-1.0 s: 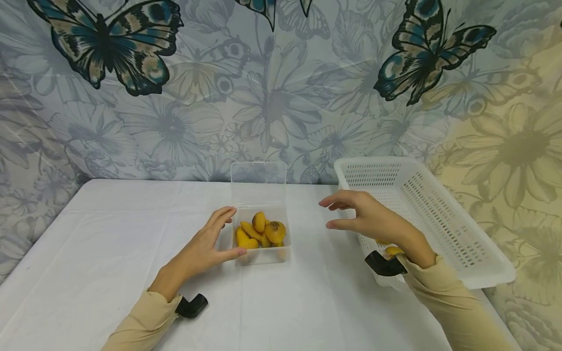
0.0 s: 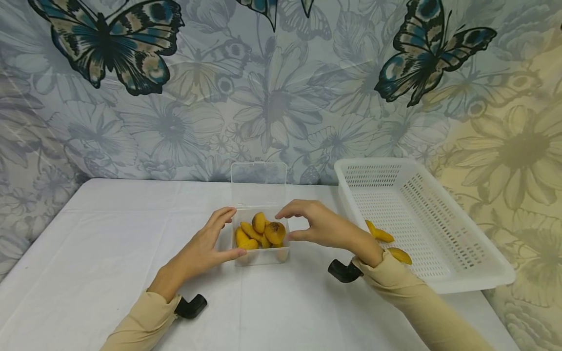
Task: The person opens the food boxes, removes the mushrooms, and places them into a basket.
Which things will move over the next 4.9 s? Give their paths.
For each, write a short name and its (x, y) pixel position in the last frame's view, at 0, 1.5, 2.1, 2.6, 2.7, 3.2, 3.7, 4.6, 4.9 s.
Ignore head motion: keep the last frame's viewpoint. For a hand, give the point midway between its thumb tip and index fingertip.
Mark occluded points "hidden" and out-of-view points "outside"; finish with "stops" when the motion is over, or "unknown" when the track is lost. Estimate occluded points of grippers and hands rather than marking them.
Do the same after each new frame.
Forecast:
yellow-brown mushroom: (275, 234) (275, 229) (282, 214) (306, 205) (314, 202) (352, 196) (376, 203) (391, 221) (390, 230)
right hand: (288, 229) (277, 232) (287, 216) (311, 206) (321, 203) (359, 196) (384, 202) (400, 219) (397, 230)

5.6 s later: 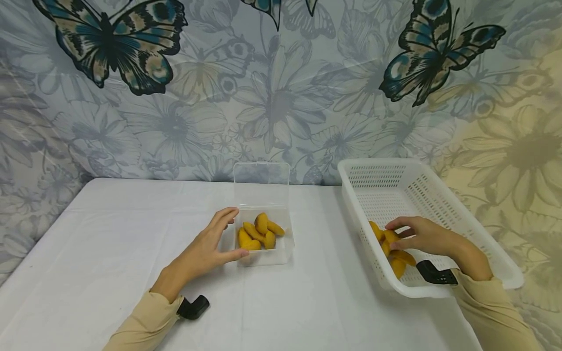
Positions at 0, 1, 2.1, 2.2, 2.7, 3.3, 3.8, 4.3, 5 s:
right hand: (395, 239) (380, 221) (328, 224) (325, 225) (306, 228) (288, 229) (271, 226) (267, 226) (265, 228)

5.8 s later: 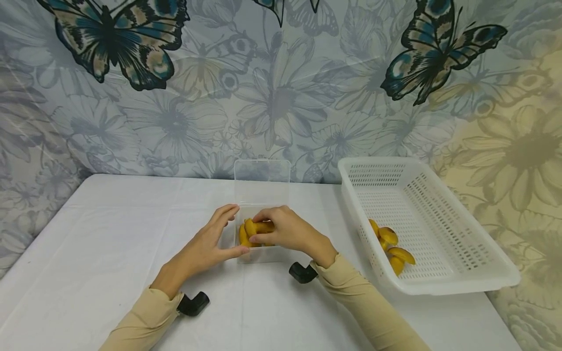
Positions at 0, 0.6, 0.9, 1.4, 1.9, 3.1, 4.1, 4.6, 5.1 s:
yellow-brown mushroom: (258, 228) (263, 218) (275, 212) (308, 208) (336, 209) (397, 228) (406, 255) (404, 273) (404, 273)
right hand: (258, 233) (264, 224) (275, 219) (308, 214) (338, 214) (400, 231) (407, 257) (401, 259) (398, 250)

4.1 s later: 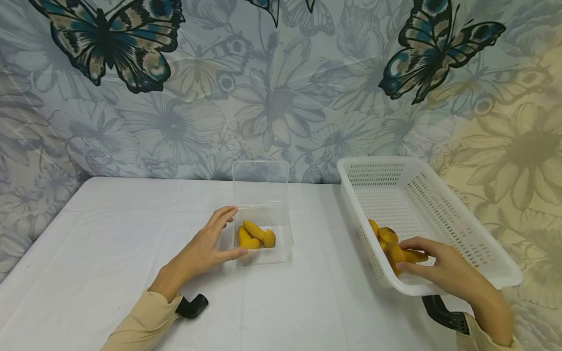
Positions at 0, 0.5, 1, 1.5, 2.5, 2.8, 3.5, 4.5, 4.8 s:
yellow-brown mushroom: (405, 255) (403, 274) stops
right hand: (407, 258) (400, 260) (398, 250) (378, 243) (301, 232) (290, 228) (271, 227) (260, 235) (259, 238)

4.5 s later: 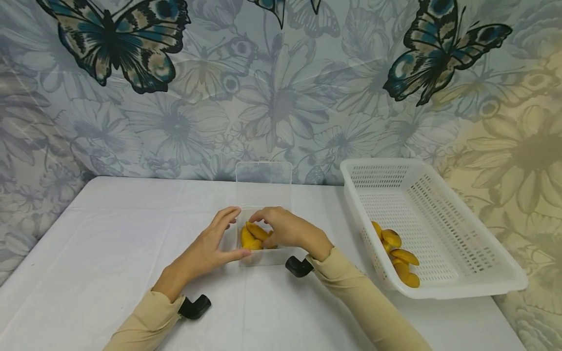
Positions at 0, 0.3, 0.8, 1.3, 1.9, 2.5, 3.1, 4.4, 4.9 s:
yellow-brown mushroom: (260, 233) (260, 234) (260, 234) (263, 223) (283, 211) (312, 190) (351, 186) (383, 200) (379, 215)
right hand: (263, 236) (262, 239) (260, 239) (267, 230) (285, 217) (315, 195) (353, 189) (385, 202) (389, 211)

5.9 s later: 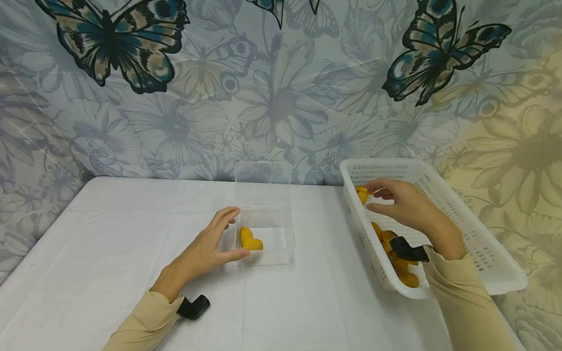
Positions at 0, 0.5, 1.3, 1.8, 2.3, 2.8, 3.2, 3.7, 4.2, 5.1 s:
right hand: (374, 198) (351, 202) (314, 215) (288, 225) (270, 233) (259, 239) (254, 246) (258, 246) (259, 245) (261, 241)

